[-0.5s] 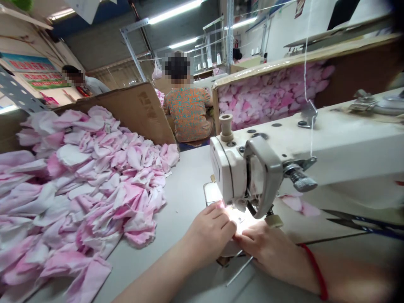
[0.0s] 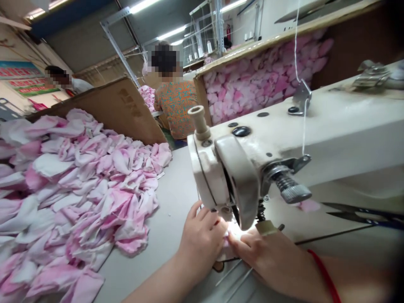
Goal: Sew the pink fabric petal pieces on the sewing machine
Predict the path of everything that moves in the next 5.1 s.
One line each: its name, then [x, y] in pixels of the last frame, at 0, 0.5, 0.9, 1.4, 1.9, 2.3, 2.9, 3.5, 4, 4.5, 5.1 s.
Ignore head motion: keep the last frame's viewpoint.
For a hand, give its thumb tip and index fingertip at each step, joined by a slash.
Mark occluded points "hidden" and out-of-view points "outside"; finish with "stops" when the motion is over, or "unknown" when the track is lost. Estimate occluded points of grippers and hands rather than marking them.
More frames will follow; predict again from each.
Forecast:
pink and white fabric petal: [227, 233] [229, 231] [210, 212] [210, 210] [210, 210] [208, 207] [205, 205] [207, 209] [207, 206] [215, 211] [220, 217]
metal tweezers: [235, 280] [236, 279] [242, 264] [240, 258] hidden hidden hidden hidden hidden hidden hidden
left hand: [226, 226]/[228, 227] [224, 230]/[231, 228] [223, 231]/[228, 226] [224, 225]/[229, 229] [222, 227]/[231, 225] [220, 222]/[226, 224] [214, 232]/[218, 228] [225, 232]/[220, 232] [222, 220]/[220, 226] [223, 231]/[232, 230] [218, 232]/[232, 226]
right hand: [246, 251]/[225, 236] [246, 253]/[229, 247] [247, 252]/[233, 245] [244, 239]/[234, 237] [254, 208]/[263, 218] [256, 208]/[267, 222] [256, 206]/[257, 215] [258, 208]/[250, 210] [258, 206]/[250, 208] [258, 209]/[257, 212] [254, 214]/[263, 222]

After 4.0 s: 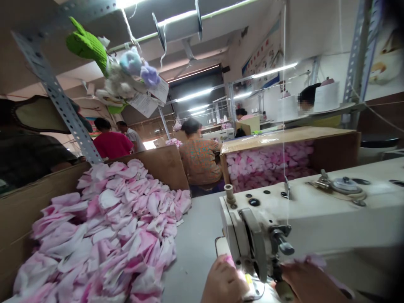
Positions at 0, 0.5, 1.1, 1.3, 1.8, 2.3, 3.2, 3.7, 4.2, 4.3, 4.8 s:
pink and white fabric petal: [232, 263] [241, 269] [246, 279] [246, 276] [238, 267] [237, 266] [235, 266] [235, 268] [231, 261] stops
left hand: [248, 285]/[246, 294] [251, 297]/[259, 300] [245, 300]/[260, 295] [248, 297]/[262, 302] [251, 296]/[259, 299] [254, 301]/[260, 295] [251, 300]/[260, 294] [252, 302]/[258, 295] [248, 291]/[249, 299] [248, 289]/[249, 299] [249, 285]/[252, 290]
right hand: [286, 276]/[278, 277] [287, 280]/[287, 285] [284, 286]/[295, 301] [287, 288]/[292, 296] [288, 290]/outside [287, 287]/outside [289, 287]/[293, 297] [286, 290]/outside [287, 278]/[300, 301] [287, 277]/[300, 300] [283, 265]/[297, 280]

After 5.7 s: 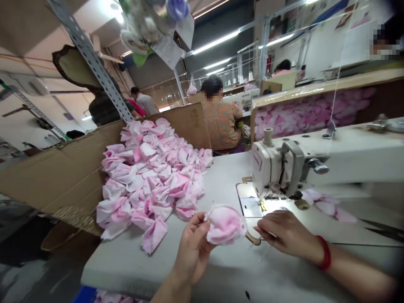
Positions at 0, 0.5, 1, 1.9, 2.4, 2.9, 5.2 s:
pink and white fabric petal: [225, 225] [223, 161] stops
metal tweezers: [265, 238] [262, 238] [258, 238] [270, 282] [271, 271] [265, 265] hidden
deep pink and white fabric petal: hidden hidden [195, 179] [262, 242] [274, 239] [254, 234] hidden
pale pink fabric petal: hidden hidden hidden hidden hidden [202, 195] [225, 199]
left hand: [211, 224]/[208, 217] [208, 191]/[208, 180] [193, 181]/[196, 178] [254, 242]/[259, 233] [274, 236]/[268, 224] [202, 210]/[205, 213] [233, 250]/[235, 251]

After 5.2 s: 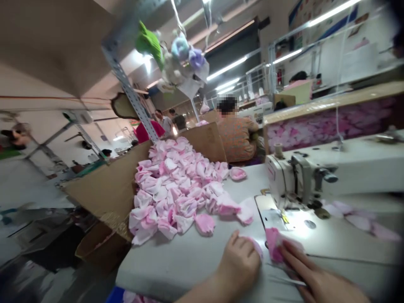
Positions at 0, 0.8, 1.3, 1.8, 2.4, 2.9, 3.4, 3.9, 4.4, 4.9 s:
metal tweezers: hidden [297, 270] [304, 274] [306, 265] [307, 254] [310, 265] [305, 258] hidden hidden hidden
deep pink and white fabric petal: hidden [278, 240] [287, 247] [274, 217] [289, 232] hidden hidden hidden hidden hidden
light pink fabric petal: [255, 247] [270, 249] [283, 232] [313, 243] [282, 219] [281, 221] [285, 224] [282, 216] [280, 213] [280, 213]
left hand: [255, 258]/[258, 259] [270, 252]/[283, 255] [286, 232]/[290, 236] [302, 238]/[327, 238] [289, 225]/[289, 228] [292, 224]/[292, 228] [291, 221]/[295, 223] [292, 224]/[295, 224] [288, 228]/[296, 226] [287, 226]/[295, 222]

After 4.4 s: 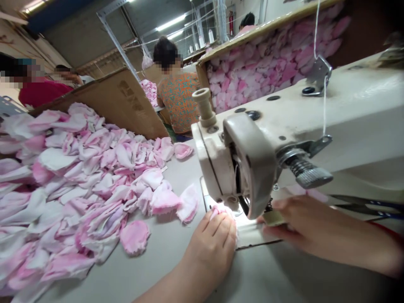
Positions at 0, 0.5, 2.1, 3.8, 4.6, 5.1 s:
metal tweezers: hidden hidden [237, 242] outside outside [283, 258]
small pink fabric piece: hidden hidden hidden [267, 293] outside [246, 259]
left hand: [230, 237]/[239, 224] [229, 233]/[238, 220] [229, 226]/[238, 219] outside/[265, 278] outside/[220, 296] [235, 277]/[240, 264]
right hand: [266, 229]/[268, 231] [263, 211]/[268, 219] [250, 238]/[244, 244] outside/[267, 299] outside [290, 263]/[287, 264]

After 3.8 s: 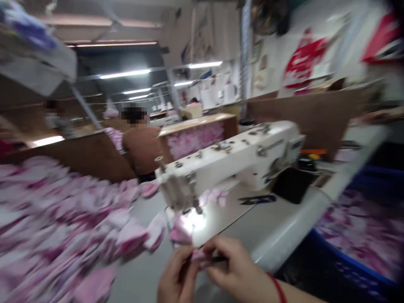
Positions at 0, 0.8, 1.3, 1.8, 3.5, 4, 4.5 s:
metal tweezers: [217, 259] [206, 274] [214, 243] hidden hidden hidden hidden
small pink fabric piece: [199, 256] [179, 282] [193, 249] [187, 236] hidden hidden hidden
left hand: [196, 262]/[200, 250] [182, 278]/[175, 268] [184, 257]/[188, 250] [180, 240]/[185, 240] [184, 234]/[190, 232] [184, 231]/[191, 234] [187, 237]/[194, 232]
right hand: [204, 268]/[199, 258] [210, 275]/[204, 271] [215, 242]/[218, 248] [206, 210]/[211, 214] [204, 212]/[211, 216] [206, 214]/[212, 223] [206, 214]/[212, 224]

